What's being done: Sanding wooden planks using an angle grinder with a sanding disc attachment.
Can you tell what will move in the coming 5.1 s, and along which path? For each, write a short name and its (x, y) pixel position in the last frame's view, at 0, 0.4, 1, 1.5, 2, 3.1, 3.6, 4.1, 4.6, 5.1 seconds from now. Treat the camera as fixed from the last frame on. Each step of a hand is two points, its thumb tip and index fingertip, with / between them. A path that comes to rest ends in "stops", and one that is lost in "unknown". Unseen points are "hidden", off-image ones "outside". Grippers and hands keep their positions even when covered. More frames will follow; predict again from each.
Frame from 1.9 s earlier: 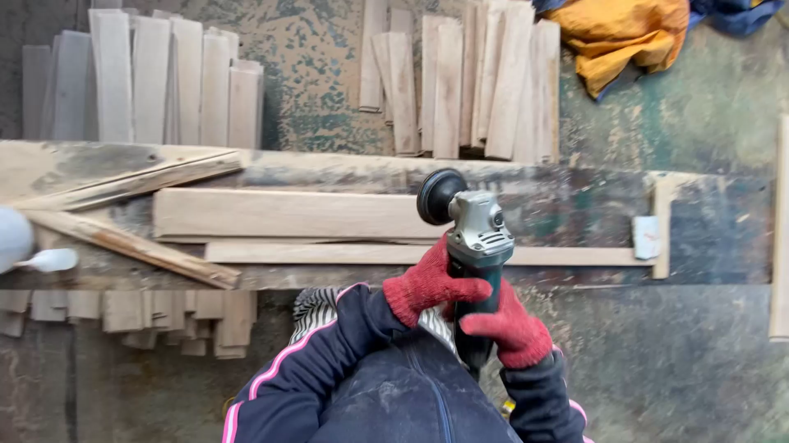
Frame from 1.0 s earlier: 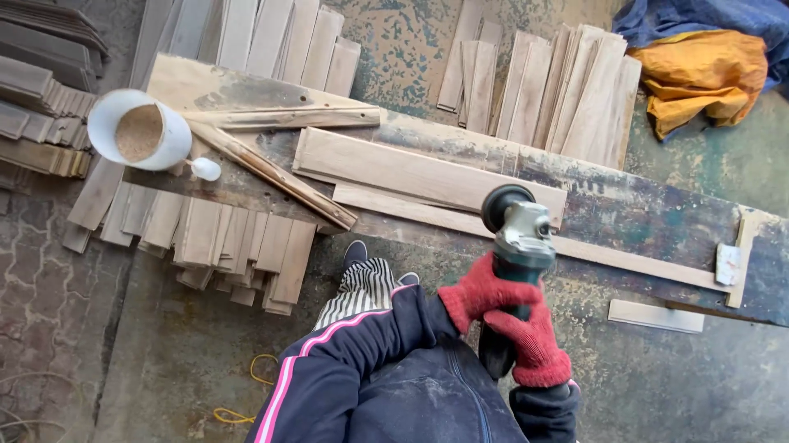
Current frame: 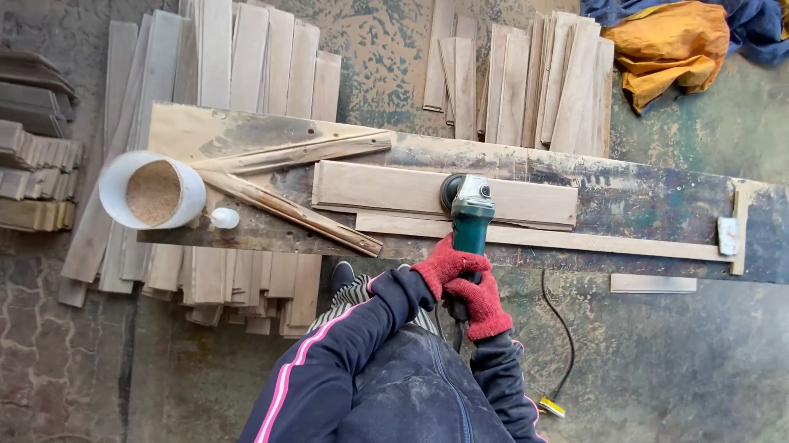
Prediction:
teal angle grinder with sanding disc: (470, 225) (467, 220) (453, 220) (426, 214) (396, 210) (421, 208) (465, 211) (440, 213) (372, 217) (411, 218)
left hand: (490, 250)/(478, 242) (492, 257)/(478, 238) (482, 257)/(466, 234) (464, 248)/(444, 226) (428, 239)/(413, 221) (452, 236)/(434, 220) (492, 242)/(472, 223) (469, 245)/(452, 228) (405, 238)/(391, 227) (434, 243)/(422, 231)
right hand: (439, 286)/(455, 273) (439, 281)/(453, 268) (437, 279)/(451, 268) (407, 278)/(422, 264) (388, 274)/(400, 258) (416, 269)/(426, 255) (448, 273)/(461, 259) (419, 279)/(436, 261) (371, 282)/(384, 264) (400, 281)/(415, 266)

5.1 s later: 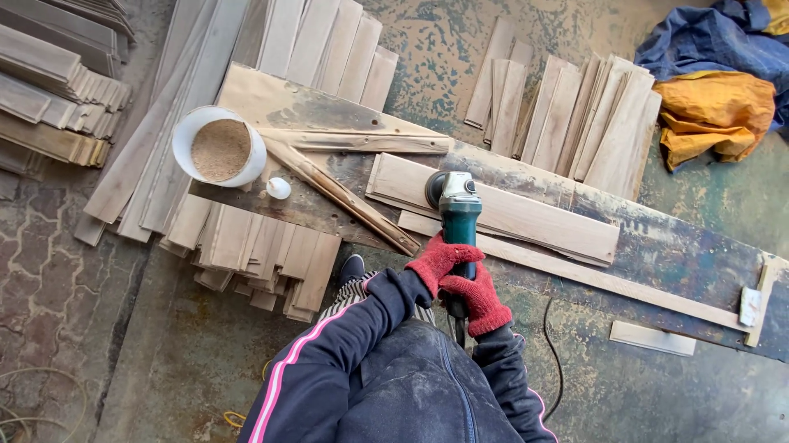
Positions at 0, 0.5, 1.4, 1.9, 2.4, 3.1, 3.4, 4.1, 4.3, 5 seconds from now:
teal angle grinder with sanding disc: (459, 221) (438, 213) (500, 221) (434, 204) (415, 204) (489, 234) (456, 229) (424, 222) (458, 228) (516, 241)
left hand: (478, 250)/(463, 237) (458, 240)/(445, 230) (513, 253)/(497, 239) (453, 228)/(441, 219) (436, 226)/(422, 219) (506, 267)/(491, 252) (476, 259)/(463, 246) (447, 249)/(433, 237) (478, 259)/(462, 246) (534, 277)/(515, 259)
right hand: (438, 280)/(452, 268) (423, 277)/(439, 257) (471, 279)/(486, 266) (421, 266)/(435, 253) (405, 265)/(418, 250) (458, 292)/(474, 279) (438, 290)/(452, 276) (413, 287)/(427, 271) (438, 288)/(452, 275) (483, 296)/(498, 284)

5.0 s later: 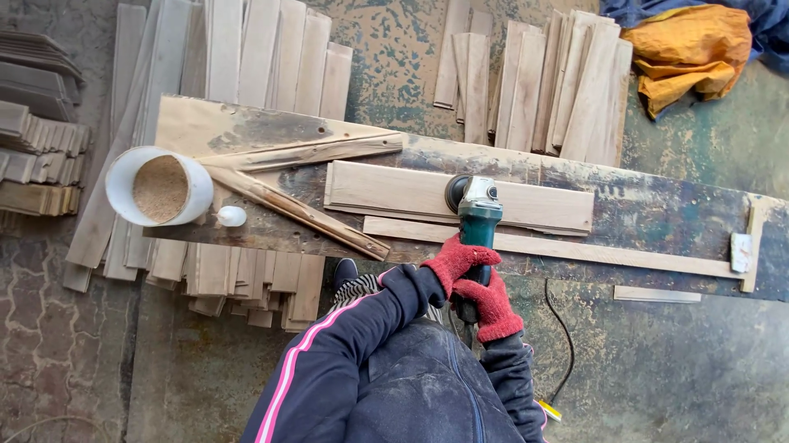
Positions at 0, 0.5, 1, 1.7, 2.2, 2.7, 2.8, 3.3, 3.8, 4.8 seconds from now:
teal angle grinder with sanding disc: (477, 225) (400, 212) (386, 214) (387, 209) (368, 205) (417, 204) (442, 207) (488, 221) (437, 219) (617, 332)
left hand: (500, 259)/(482, 243) (424, 235)/(411, 226) (412, 236)/(402, 225) (412, 233)/(402, 223) (398, 221)/(388, 215) (440, 230)/(429, 221) (467, 235)/(456, 224) (505, 249)/(493, 238) (466, 253)/(450, 230) (478, 198)/(471, 165)
right hand: (449, 288)/(465, 271) (391, 278)/(406, 260) (375, 281)/(390, 263) (381, 278)/(395, 260) (367, 272)/(379, 255) (408, 271)/(422, 256) (423, 273)/(437, 257) (458, 281)/(474, 265) (413, 293)/(427, 272) (558, 371)/(567, 345)

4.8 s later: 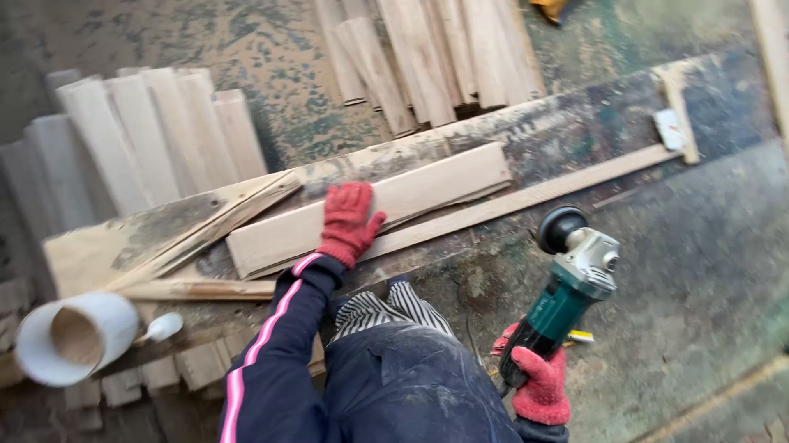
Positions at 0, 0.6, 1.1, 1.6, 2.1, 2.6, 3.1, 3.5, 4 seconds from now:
teal angle grinder with sanding disc: (562, 295) (497, 278) (366, 266) (361, 271) (347, 276) (315, 281) (302, 283) (352, 269) (389, 261)
small stack of wide pale wooden planks: (372, 209) (356, 233) stops
left hand: (387, 215)/(368, 184) (417, 256)/(381, 216) (398, 278)/(385, 268) (393, 288)/(382, 273) (374, 288)/(367, 276) (348, 290)/(341, 280) (340, 292)/(331, 284) (388, 282)/(376, 272) (421, 281)/(407, 268)
right hand: (519, 356)/(523, 323) (480, 352)/(478, 319) (378, 343)/(388, 311) (363, 350)/(374, 317) (353, 352)/(363, 321) (328, 355)/(339, 324) (318, 359)/(328, 324) (361, 343)/(373, 313) (397, 334)/(406, 307)

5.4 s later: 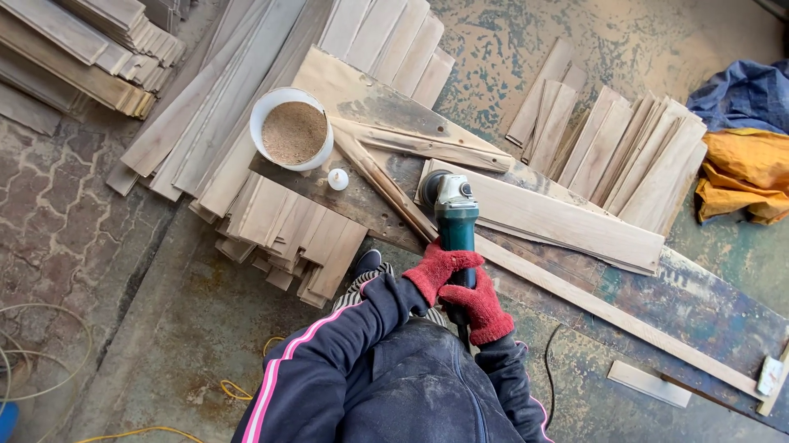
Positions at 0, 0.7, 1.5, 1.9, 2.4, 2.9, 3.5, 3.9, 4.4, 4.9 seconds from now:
teal angle grinder with sanding disc: (455, 228) (460, 223) (458, 212) (472, 215) (463, 208) (512, 217) (511, 222) (472, 216) (495, 221) (523, 228)
left hand: (479, 256)/(464, 243) (481, 250)/(467, 240) (482, 241)/(467, 231) (493, 245)/(478, 233) (484, 236)/(472, 227) (525, 248)/(509, 235) (518, 236)/(512, 244) (494, 244)/(478, 234) (507, 249)/(497, 241) (534, 255)/(521, 245)
right hand: (438, 292)/(454, 274) (443, 289)/(457, 270) (443, 279)/(457, 264) (455, 277)/(468, 264) (450, 273)/(461, 260) (487, 274)/(501, 265) (481, 282)/(496, 269) (453, 281)/(469, 266) (468, 278)/(482, 268) (490, 282)/(504, 275)

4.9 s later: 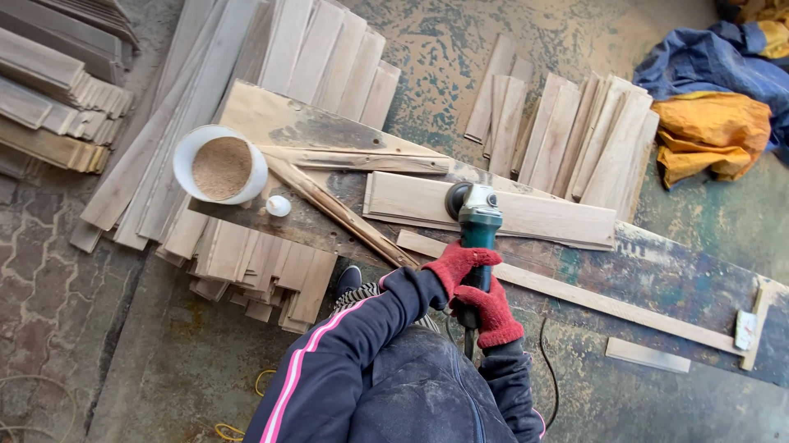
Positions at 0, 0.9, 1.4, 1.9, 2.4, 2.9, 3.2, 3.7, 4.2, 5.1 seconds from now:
teal angle grinder with sanding disc: (477, 233) (409, 232) (440, 223) (479, 224) (415, 217) (434, 225) (495, 237) (466, 235) (404, 221) (468, 227)
left hand: (493, 257)/(482, 248) (430, 253)/(417, 247) (461, 246)/(449, 238) (491, 250)/(479, 244) (438, 240)/(426, 234) (453, 249)/(444, 243) (509, 264)/(498, 258) (482, 261)/(470, 253) (431, 242)/(418, 239) (483, 251)/(471, 242)
right hand: (449, 292)/(465, 282) (401, 299)/(416, 280) (428, 288)/(441, 272) (451, 284)/(467, 274) (405, 282)/(421, 264) (421, 287)/(435, 271) (467, 291)/(480, 283) (447, 295)/(460, 282) (402, 284)/(413, 261) (449, 287)/(462, 275)

